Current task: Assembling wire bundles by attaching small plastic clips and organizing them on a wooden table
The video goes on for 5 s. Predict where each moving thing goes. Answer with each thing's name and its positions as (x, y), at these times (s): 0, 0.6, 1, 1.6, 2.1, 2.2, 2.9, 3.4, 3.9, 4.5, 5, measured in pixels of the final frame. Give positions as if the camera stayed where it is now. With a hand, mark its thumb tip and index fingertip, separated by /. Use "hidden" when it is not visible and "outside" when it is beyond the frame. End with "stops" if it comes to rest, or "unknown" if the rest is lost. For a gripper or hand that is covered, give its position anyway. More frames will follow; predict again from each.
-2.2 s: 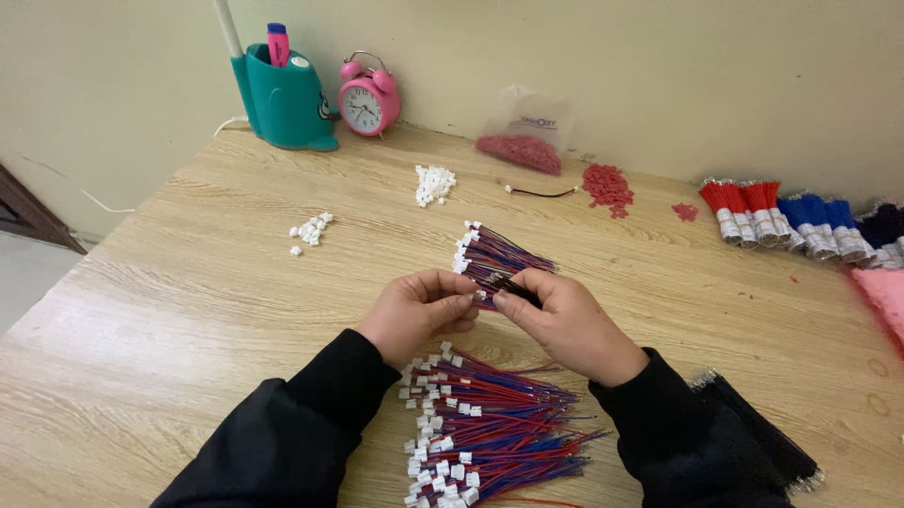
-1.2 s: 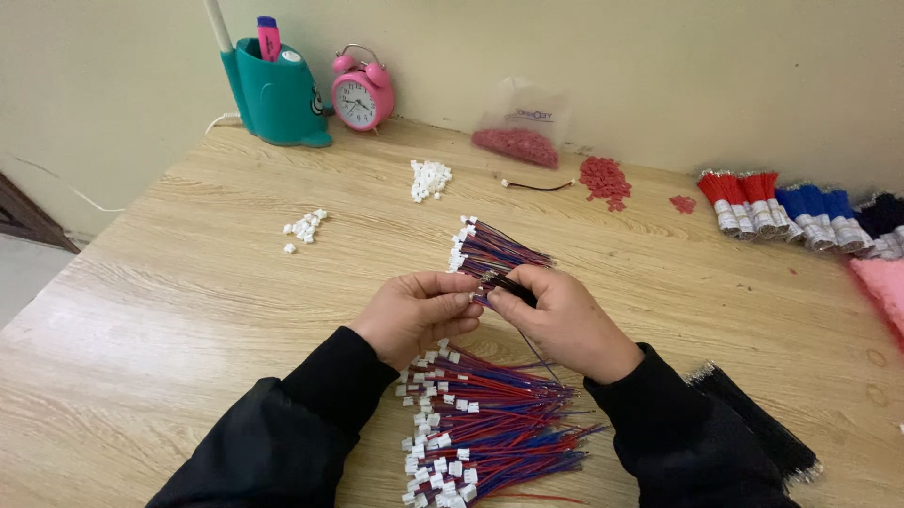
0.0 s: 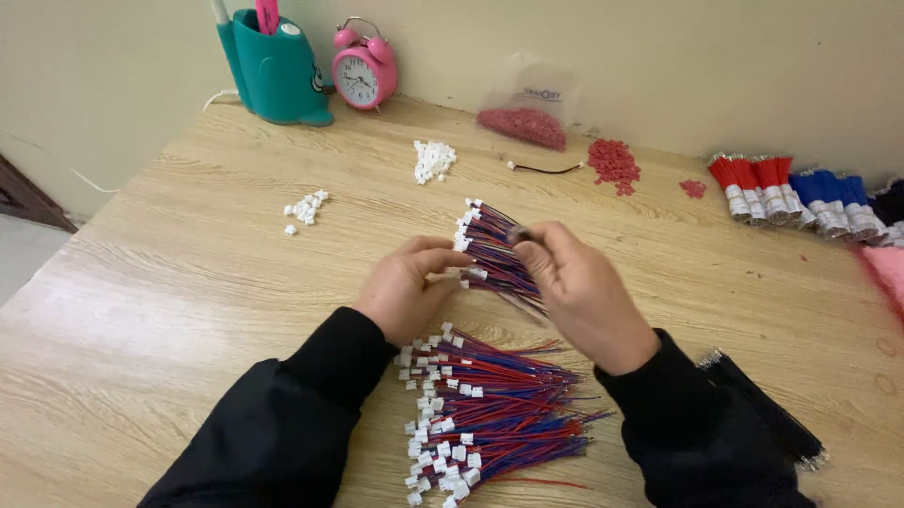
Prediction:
bunch of black wires: (520, 236) (488, 285) (504, 277) (494, 281) (503, 275) (504, 274) (516, 273) (515, 276) (517, 276) (516, 254) (486, 325)
white connector with red and blue wires: hidden hidden (497, 329) (487, 301) (485, 281) (485, 281) (484, 280) (487, 281) (487, 282) (507, 303) (522, 289)
left hand: (458, 285)/(470, 260) (449, 327)/(453, 319) (461, 306)/(469, 301) (480, 288)/(477, 285) (475, 287)/(475, 282) (472, 283)/(475, 278) (468, 281)/(473, 265) (469, 284)/(475, 266) (471, 285)/(476, 267) (469, 280)/(473, 264) (462, 278)/(470, 262)
right hand: (518, 238)/(512, 243) (491, 292)/(487, 304) (504, 288)/(496, 299) (494, 288)/(490, 300) (494, 287)/(493, 290) (498, 284)/(496, 287) (497, 285)/(499, 282) (498, 288)/(499, 286) (494, 285)/(498, 287) (510, 259)/(513, 270) (472, 341)/(494, 338)

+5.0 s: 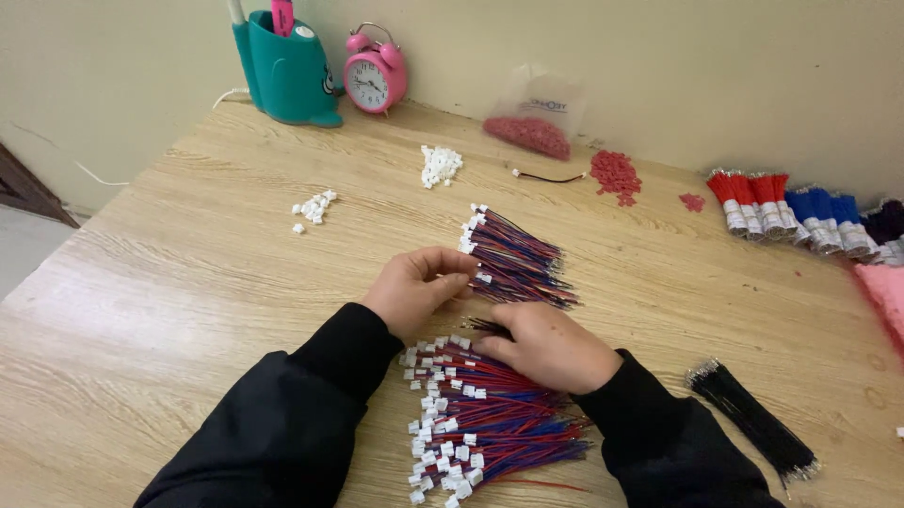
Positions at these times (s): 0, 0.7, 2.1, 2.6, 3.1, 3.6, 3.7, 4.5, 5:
bunch of black wires: (489, 327) (493, 318) (526, 282) (530, 277) (527, 278) (526, 280) (527, 281) (517, 284) (525, 261)
white connector with red and blue wires: hidden (472, 332) (497, 286) (501, 296) (500, 298) (500, 295) (500, 295) (500, 302) (512, 299)
white connector with red and blue wires: hidden (461, 329) (504, 326) hidden hidden hidden hidden hidden (508, 325)
right hand: (474, 342)/(496, 340) (480, 330)/(486, 335) (499, 281)/(501, 284) (500, 280)/(502, 277) (503, 282)/(503, 280) (503, 281)/(505, 285) (503, 281)/(504, 286) (495, 286)/(494, 287) (516, 258)/(511, 267)

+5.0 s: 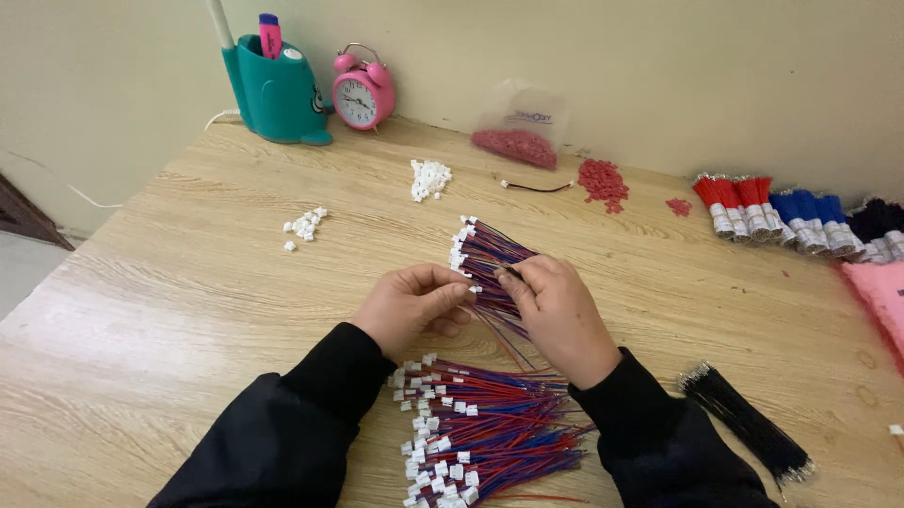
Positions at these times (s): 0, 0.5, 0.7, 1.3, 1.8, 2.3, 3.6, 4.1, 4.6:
bunch of black wires: (513, 272) (488, 295) (488, 293) (511, 291) (511, 291) (505, 289) (505, 298) (541, 259) (479, 360)
white connector with red and blue wires: (499, 336) (477, 351) (477, 351) (495, 338) (506, 335) (506, 333) (494, 333) (501, 316) (490, 326)
left hand: (465, 289)/(468, 285) (471, 294)/(470, 284) (470, 294)/(471, 286) (461, 287)/(471, 278) (458, 286)/(468, 278) (461, 286)/(470, 278) (468, 292)/(474, 284) (457, 280)/(460, 271) (439, 277)/(444, 265)
right hand: (503, 270)/(499, 278) (477, 294)/(484, 319) (484, 294)/(489, 323) (489, 291)/(486, 296) (490, 291)/(487, 298) (490, 288)/(490, 305) (489, 298)/(489, 311) (531, 252)/(529, 287) (453, 395)/(488, 373)

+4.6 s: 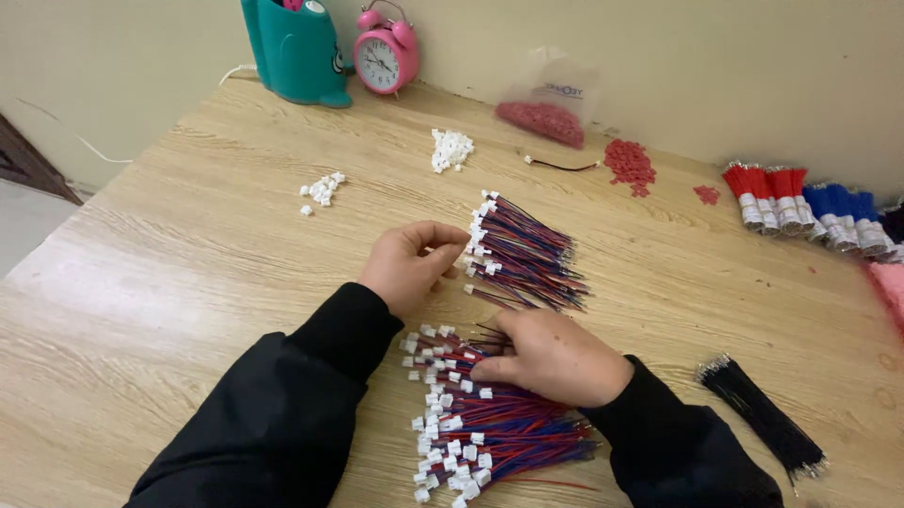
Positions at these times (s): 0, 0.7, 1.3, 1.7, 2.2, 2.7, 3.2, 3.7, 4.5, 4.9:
bunch of black wires: (496, 336) (502, 373) (535, 288) (530, 257) (532, 267) (546, 267) (539, 272) (540, 275) (512, 309) (499, 325)
white connector with red and blue wires: hidden hidden (537, 337) (541, 311) (540, 320) (518, 284) (512, 276) (518, 272) (528, 280) (528, 280)
left hand: (456, 250)/(462, 238) (469, 286)/(482, 277) (505, 294)/(503, 288) (487, 270)/(494, 264) (495, 274)/(496, 270) (487, 268)/(496, 260) (484, 269)/(493, 255) (488, 272)/(493, 258) (476, 269)/(479, 251) (473, 265)/(480, 245)
right hand: (468, 369)/(503, 350) (490, 417)/(506, 399) (501, 300)/(513, 303) (522, 265)/(512, 276) (518, 274)/(512, 280) (518, 269)/(519, 272) (512, 278)/(514, 281) (512, 277)/(518, 285) (503, 300)/(495, 301) (484, 337)/(504, 338)

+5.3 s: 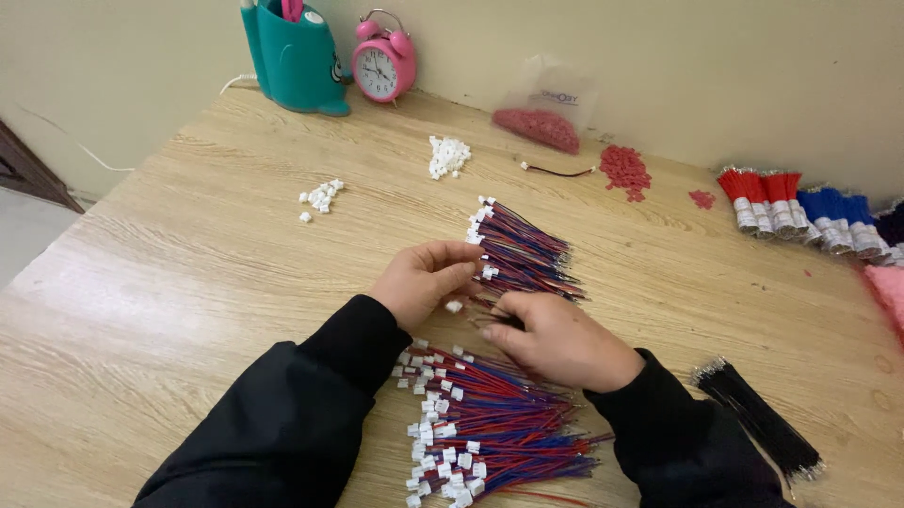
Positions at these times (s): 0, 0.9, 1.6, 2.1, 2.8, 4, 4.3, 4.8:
bunch of black wires: (503, 319) (520, 273) (522, 268) (524, 268) (534, 278) (540, 244) (487, 306) (516, 292)
white connector with red and blue wires: (472, 310) (497, 298) (509, 304) (522, 324) (500, 281) (523, 292) hidden hidden
white connector with red and blue wires: hidden hidden (473, 367) (444, 340) (441, 334) (440, 333) (478, 354) (509, 329)
left hand: (472, 268)/(479, 253) (480, 284)/(489, 264) (484, 284)/(493, 270) (489, 278)/(491, 276) (479, 273)/(486, 266) (467, 253)/(467, 233) (472, 238)/(477, 222) (481, 253)/(485, 262)
right hand: (485, 332)/(497, 333) (509, 282)/(503, 290) (513, 272)/(503, 284) (514, 270)/(507, 279) (513, 283)/(514, 288) (532, 248)/(522, 249) (462, 316)/(472, 320) (493, 305)/(496, 308)

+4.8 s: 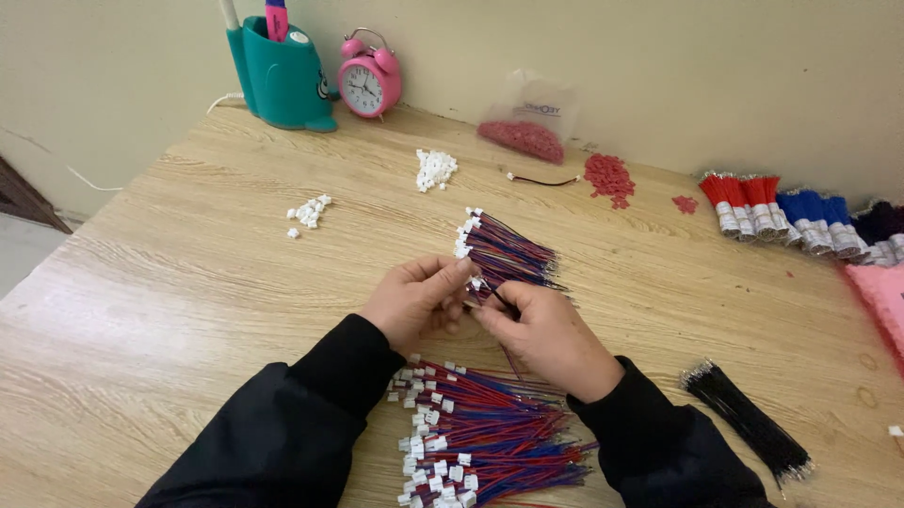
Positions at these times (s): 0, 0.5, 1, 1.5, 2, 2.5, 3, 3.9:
bunch of black wires: (503, 302) (502, 285) (503, 288) (522, 287) (520, 286) stops
white connector with red and blue wires: (497, 339) (483, 291) (486, 292) (485, 288) (486, 287) (485, 288) (485, 285) (487, 296)
left hand: (468, 264)/(473, 273) (466, 284)/(473, 274) stops
right hand: (481, 315)/(484, 318) (498, 288)/(492, 290) (496, 292)/(491, 294) (504, 290)/(501, 288) (502, 290)/(501, 289) (500, 288)/(502, 290) (500, 290)/(502, 289) (495, 287)/(492, 281)

